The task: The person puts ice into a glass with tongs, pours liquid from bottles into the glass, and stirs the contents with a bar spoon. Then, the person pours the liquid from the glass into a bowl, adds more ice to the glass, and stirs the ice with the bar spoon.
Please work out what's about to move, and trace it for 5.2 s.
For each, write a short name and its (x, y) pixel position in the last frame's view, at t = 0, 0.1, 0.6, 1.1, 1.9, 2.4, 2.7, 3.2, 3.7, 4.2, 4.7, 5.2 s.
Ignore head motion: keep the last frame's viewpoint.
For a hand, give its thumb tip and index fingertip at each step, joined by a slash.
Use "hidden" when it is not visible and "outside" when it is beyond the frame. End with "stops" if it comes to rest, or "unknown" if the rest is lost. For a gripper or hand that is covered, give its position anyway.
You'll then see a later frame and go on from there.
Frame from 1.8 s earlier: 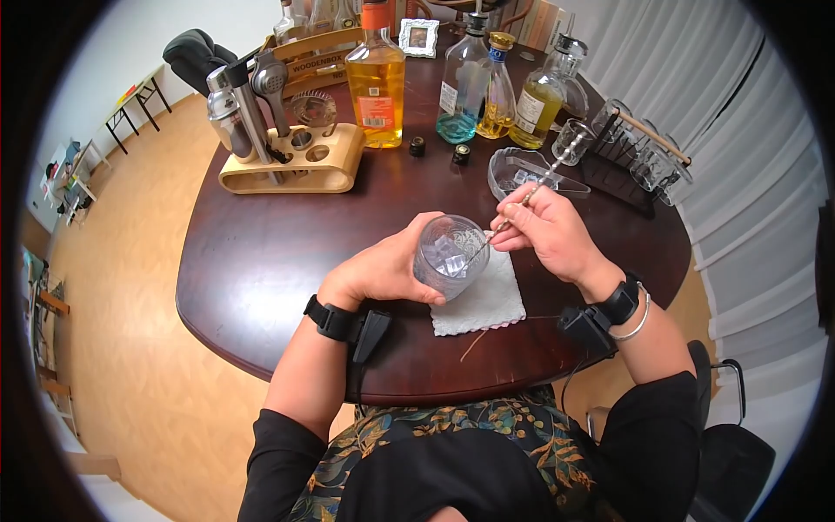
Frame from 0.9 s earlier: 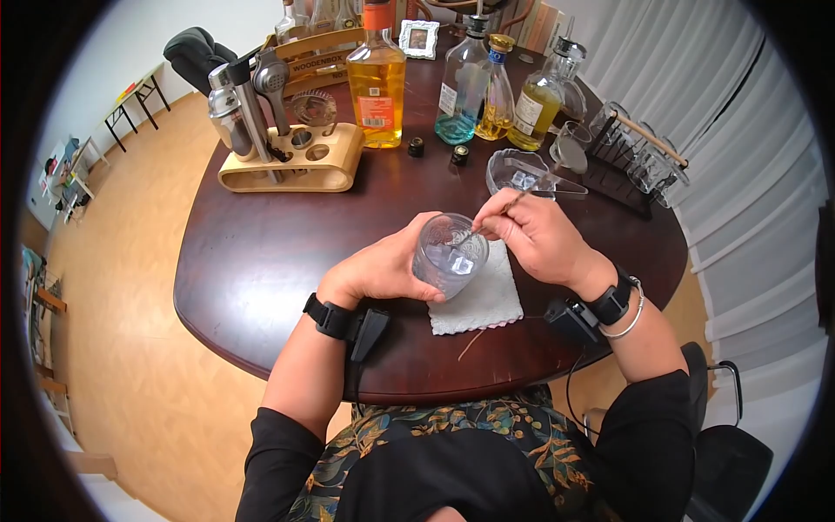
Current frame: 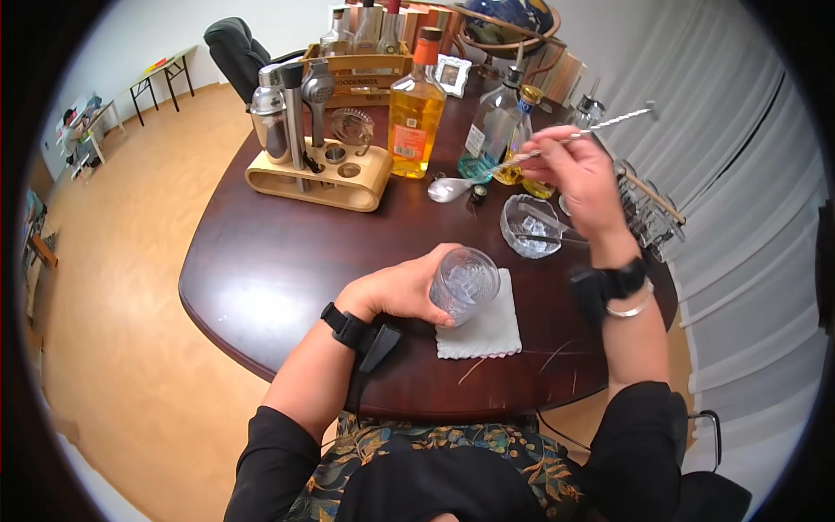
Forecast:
textured clear drinking glass: (465, 284) (463, 283) (464, 284) (462, 285) (487, 265) (494, 241) (497, 256) (517, 246) (513, 246) (528, 247) stops
twisted metal bar spoon: (532, 154) (492, 130) (387, 150) (310, 193) stops
left hand: (451, 328)/(469, 254) (450, 327)/(470, 252) (448, 328)/(470, 257) (445, 327)/(461, 258) (440, 292)/(449, 262) (430, 261)/(434, 241) (428, 261)/(431, 239) (433, 248)/(430, 240) (417, 244)/(423, 236) (423, 249)/(426, 240) (425, 250)/(427, 241) (444, 313)/(445, 240)
right hand: (544, 141)/(533, 140) (492, 123)/(484, 122) (385, 138)/(381, 141) (480, 219)/(465, 198) (485, 290)/(494, 224) (480, 273)/(516, 212) (488, 272)/(510, 221) (493, 275)/(537, 218) (495, 271)/(542, 215) (510, 272)/(544, 214) (517, 267)/(546, 214) (513, 272)/(542, 214)

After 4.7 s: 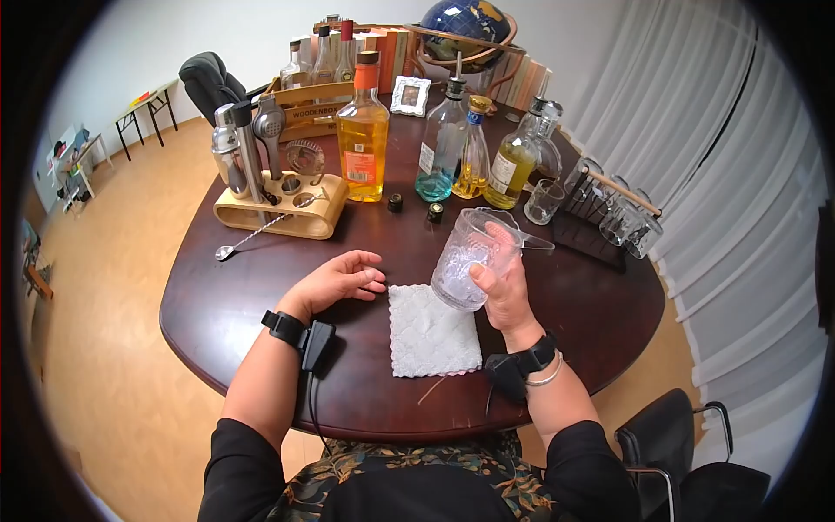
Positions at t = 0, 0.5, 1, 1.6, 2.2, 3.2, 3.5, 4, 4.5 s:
textured clear drinking glass: (474, 260) (475, 256) (434, 274) (425, 261) (435, 259) (437, 270) (430, 265) (429, 274) (418, 275)
white scalloped cloth napkin: (433, 330) (433, 330) (405, 334) (399, 330) stops
left hand: (374, 272)/(379, 263) (399, 332)/(395, 260) (368, 340)/(366, 259) (358, 294)/(358, 257) (357, 290)/(360, 253) (358, 268)/(356, 245) unknown
right hand: (458, 280)/(490, 223) (455, 286)/(486, 223) (441, 272)/(430, 241) (411, 290)/(446, 226) (419, 295)/(455, 226) (433, 285)/(450, 230) (415, 305)/(448, 230) (425, 294)/(442, 233) (416, 301)/(439, 239)

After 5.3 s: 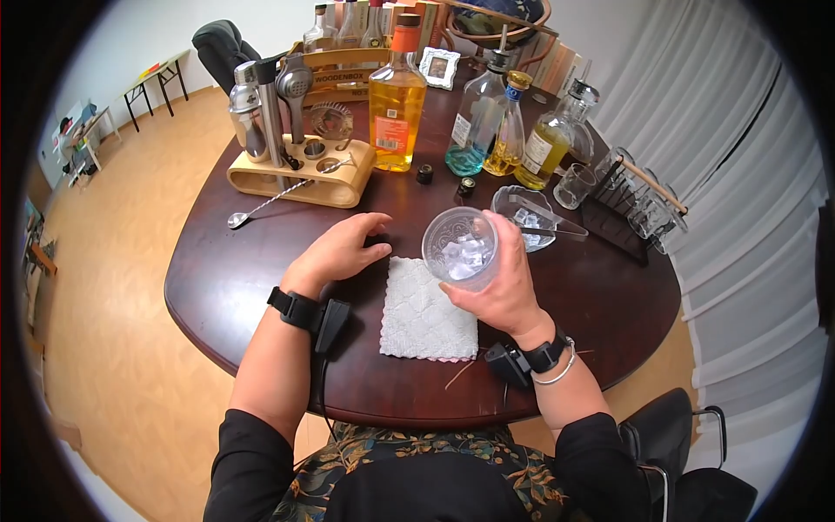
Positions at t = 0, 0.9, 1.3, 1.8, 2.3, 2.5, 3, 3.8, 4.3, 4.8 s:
textured clear drinking glass: (461, 249) (461, 238) (479, 241) (470, 233) (455, 252) (478, 259) (475, 235) (456, 261) (477, 258) (463, 240)
right hand: (455, 276)/(489, 210) (441, 265)/(480, 195) (461, 269)/(497, 202) (449, 269)/(490, 199) (435, 292)/(470, 207) (457, 288)/(492, 210) (452, 266)/(491, 197) (439, 297)/(468, 216) (454, 283)/(484, 210) (442, 268)/(480, 201)

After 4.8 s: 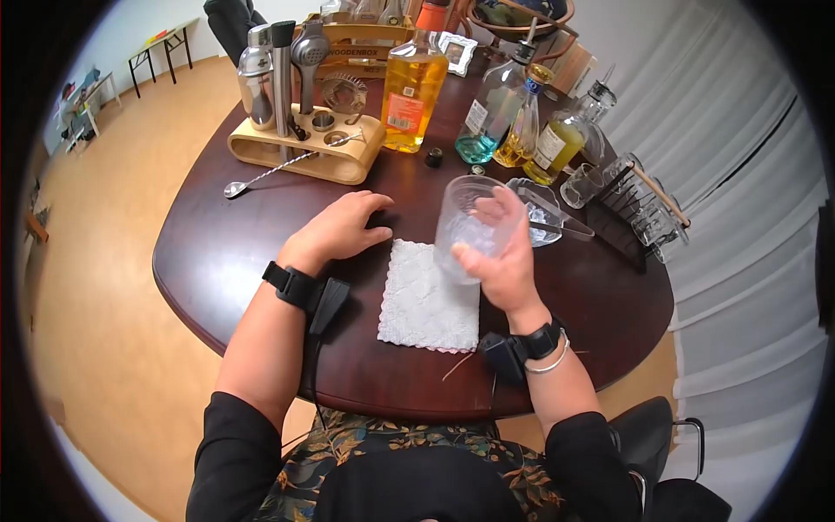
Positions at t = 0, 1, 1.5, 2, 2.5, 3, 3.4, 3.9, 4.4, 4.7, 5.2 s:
textured clear drinking glass: (475, 228) (481, 227) (485, 236) (472, 243) (452, 270) (456, 251) stops
right hand: (452, 255)/(496, 189) (458, 263)/(503, 192) (499, 243)/(494, 199) (455, 275)/(487, 204) (439, 312)/(464, 229) (470, 281)/(484, 209) (590, 218)/(612, 205) (543, 227)/(559, 205) (557, 227)/(562, 210) (555, 227)/(557, 215) (568, 222)/(570, 210)

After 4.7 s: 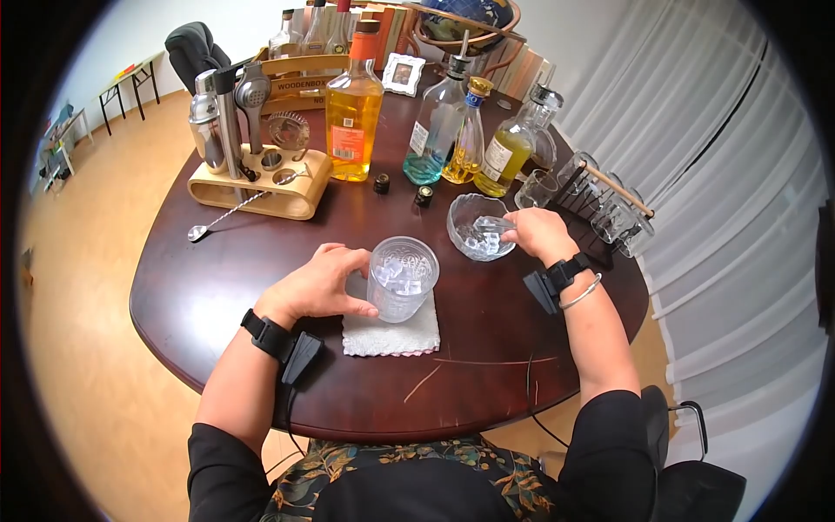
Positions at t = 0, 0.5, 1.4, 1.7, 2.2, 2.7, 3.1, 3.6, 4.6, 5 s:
metal ice tongs: (500, 228) (510, 219) (511, 220) (509, 221) (452, 255) (518, 214) (510, 227) (506, 237) (509, 220) (495, 229)
left hand: (374, 316)/(366, 273) (359, 277)/(376, 252) stops
right hand: (507, 239)/(509, 226) (518, 232)/(520, 220) (518, 235)/(520, 222) (516, 238)/(515, 219) (458, 279)/(449, 243) (517, 228)/(532, 219) (509, 239)/(532, 235) (506, 243)/(526, 238) (514, 231)/(521, 243) (502, 241)/(501, 254)

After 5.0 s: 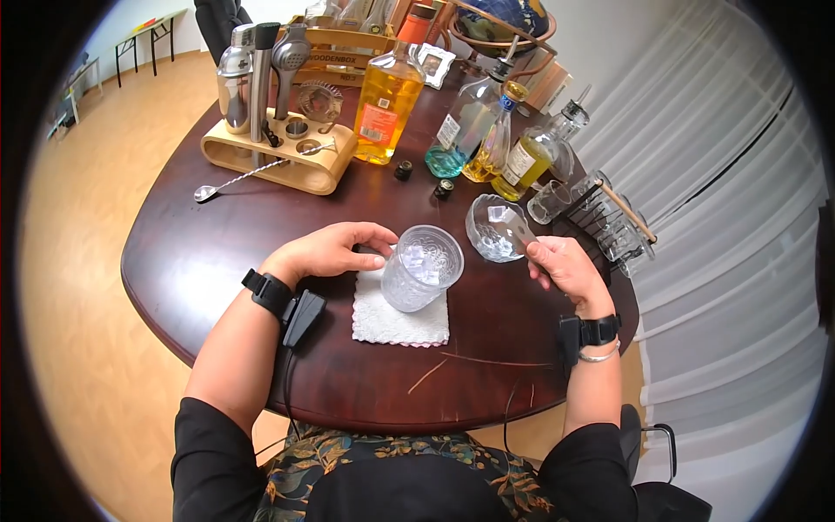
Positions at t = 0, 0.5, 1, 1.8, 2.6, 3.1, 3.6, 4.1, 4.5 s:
metal ice tongs: (519, 232) (481, 259) (539, 236) (523, 242) (531, 237) (530, 236) (538, 229) stops
right hand: (525, 245)/(520, 257) (482, 283)/(494, 255) (541, 252)/(554, 241) (527, 255)/(547, 245) (535, 243)/(537, 253) (529, 246)/(538, 249) (538, 245)/(554, 245) (540, 252)/(556, 253) (543, 249)/(540, 250)

